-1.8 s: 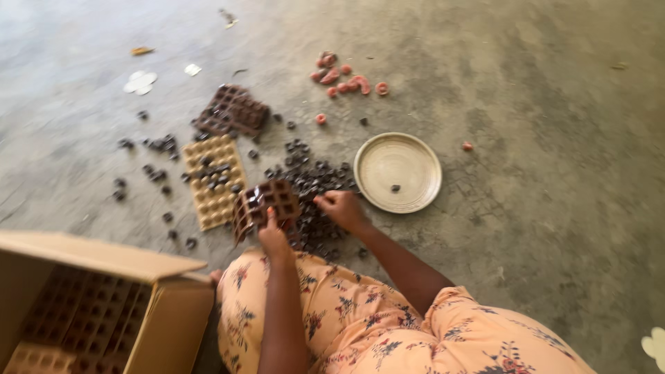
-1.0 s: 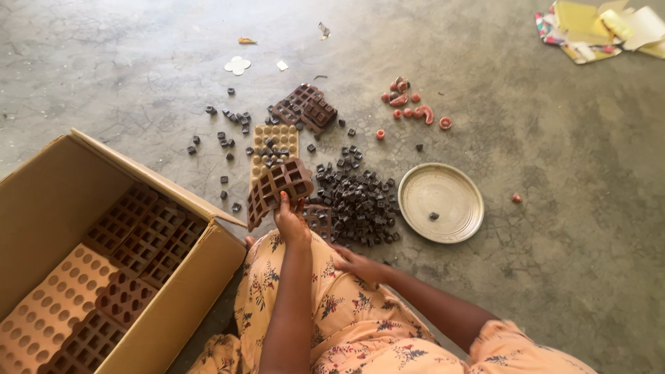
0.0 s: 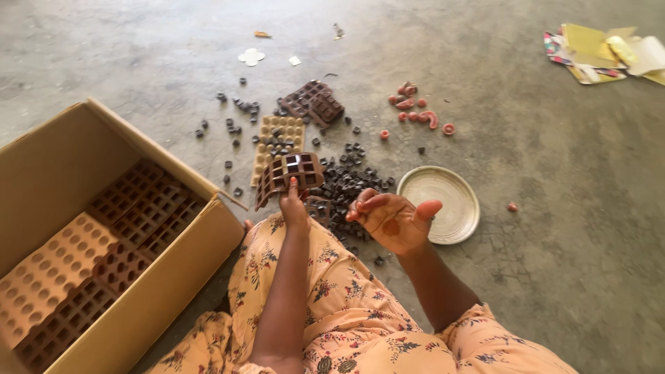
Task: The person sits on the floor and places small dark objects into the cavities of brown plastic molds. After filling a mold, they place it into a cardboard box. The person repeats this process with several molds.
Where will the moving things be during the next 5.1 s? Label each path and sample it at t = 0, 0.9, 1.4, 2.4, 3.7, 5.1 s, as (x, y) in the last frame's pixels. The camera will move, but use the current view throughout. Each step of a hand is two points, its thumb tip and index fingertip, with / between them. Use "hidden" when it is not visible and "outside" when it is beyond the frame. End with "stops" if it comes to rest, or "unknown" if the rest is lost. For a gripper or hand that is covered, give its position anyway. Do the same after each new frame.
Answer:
brown mold with square cavities: (290, 175) (293, 175) (293, 176) (288, 176) (287, 184) outside
left hand: (292, 180)/(295, 178) (295, 181)/(301, 181) (297, 182)/(304, 181) (299, 177)/(306, 195) (313, 191)/(304, 178) outside
right hand: (438, 205)/(367, 212) (432, 345)/(428, 341) (404, 351)/(391, 330) outside/(315, 355) (289, 139)/(292, 126) (150, 234)/(156, 225)

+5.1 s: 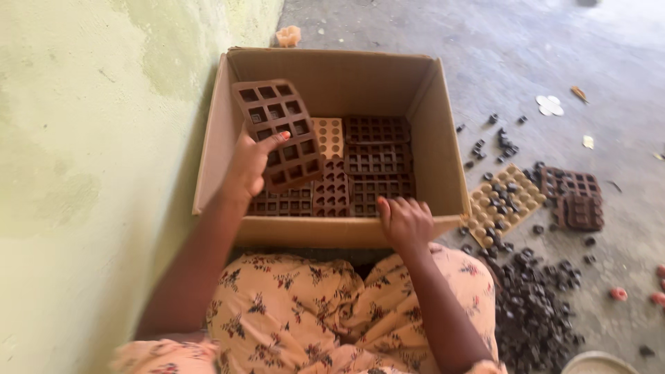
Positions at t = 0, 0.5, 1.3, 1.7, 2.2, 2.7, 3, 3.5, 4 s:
brown mold with square cavities: (279, 133) (305, 117) (330, 141) (322, 136) (320, 131) (316, 120) stops
left hand: (286, 136)/(270, 119) (309, 125)/(301, 112) (321, 143)/(311, 134) (303, 135)/(300, 121) (301, 138)/(310, 123) (338, 148)/(332, 140) (339, 227)/(340, 221) (333, 229)/(336, 223) (335, 240)/(336, 236)
right hand: (380, 202)/(386, 197) (377, 212)/(383, 209) stops

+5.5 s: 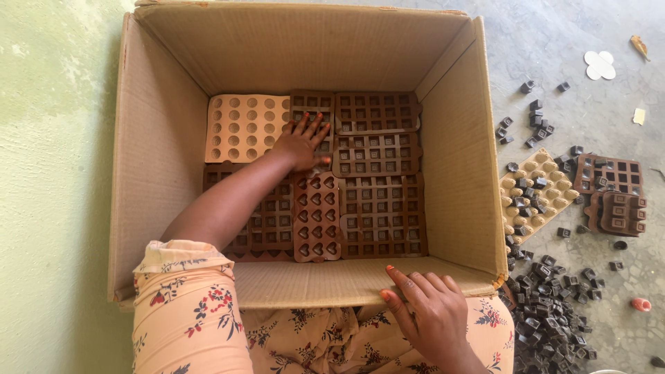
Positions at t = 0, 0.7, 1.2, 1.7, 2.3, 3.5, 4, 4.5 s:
brown mold with square cavities: (313, 127) (314, 128) (313, 128) (314, 127) (312, 126) (315, 144) stops
brown mold with square cavities: (617, 212) (617, 212) (617, 212) (617, 212) (617, 212) (617, 212) (617, 212) (600, 220)
left hand: (331, 157)/(329, 123) (318, 166)/(313, 161) (321, 169)/(317, 165) (326, 168)/(319, 164) (337, 164)/(331, 124) (534, 365)/(542, 333) (568, 362)/(569, 352) (551, 329)/(547, 321)
right hand: (385, 290)/(393, 266) (385, 292)/(394, 269) (386, 291)/(394, 266) (385, 289)/(394, 265) (384, 291)/(393, 267) (493, 322)/(517, 318) (604, 325)/(625, 326) (583, 238)/(617, 211)

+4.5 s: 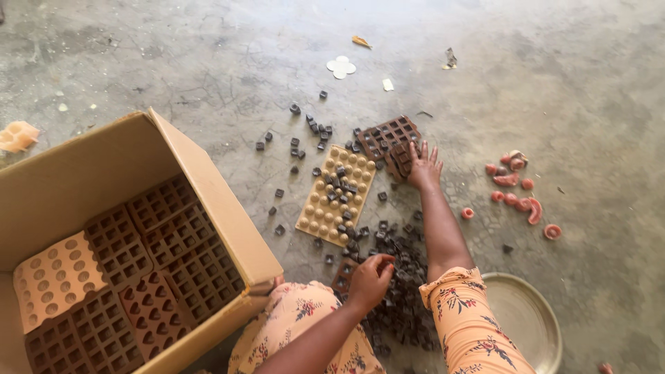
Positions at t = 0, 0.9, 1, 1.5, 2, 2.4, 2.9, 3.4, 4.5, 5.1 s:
brown mold with square cavities: (402, 156) (421, 239) (436, 245) (432, 293) (396, 281) (391, 273) (392, 276) (392, 276) (394, 274) (392, 267)
right hand: (410, 174)/(412, 141) (432, 232)/(434, 217) (449, 233)/(450, 222) (468, 277)/(457, 259) (429, 261)/(433, 250) (383, 285)/(392, 275) (391, 291)/(397, 282) (388, 294)/(397, 290) (397, 290)/(411, 277) (407, 286)/(410, 273)

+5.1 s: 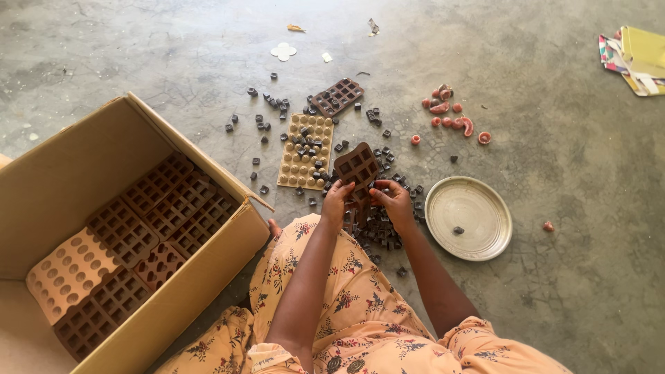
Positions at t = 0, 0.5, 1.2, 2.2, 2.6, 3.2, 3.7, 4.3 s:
brown mold with square cavities: (356, 177) (347, 172) (345, 168) (345, 177) (345, 174) (344, 179) (347, 184) (347, 187)
left hand: (350, 183)/(353, 179) (339, 177)/(339, 173) (337, 178)/(339, 173) (330, 180)/(334, 174) (332, 179)/(338, 174) (327, 180)/(337, 175) (328, 178)/(341, 174) (328, 178)/(343, 175)
right hand: (373, 190)/(374, 184) (389, 190)/(405, 176) (357, 199)/(365, 191) (376, 196)/(383, 186) (359, 199)/(367, 189) (375, 196)/(381, 189) (363, 198)/(369, 187) (368, 198)/(367, 191)

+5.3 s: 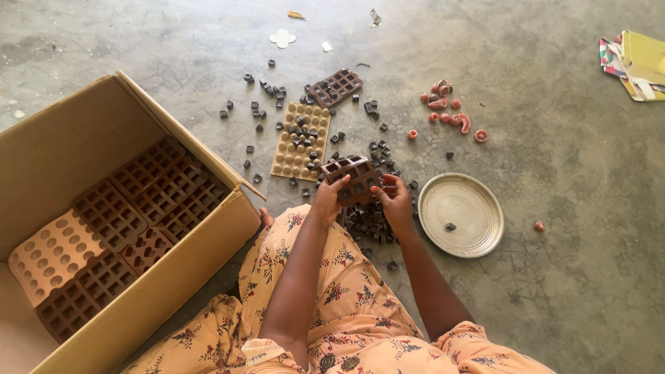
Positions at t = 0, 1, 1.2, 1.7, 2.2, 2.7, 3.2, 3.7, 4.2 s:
right hand: (373, 187)/(381, 176) (372, 190)/(377, 182) (374, 189)/(377, 183) (368, 189)/(379, 181) (367, 188)/(375, 179) (379, 186)/(381, 182) (395, 181)/(407, 171) (358, 192)/(368, 183) (359, 193)/(369, 184)

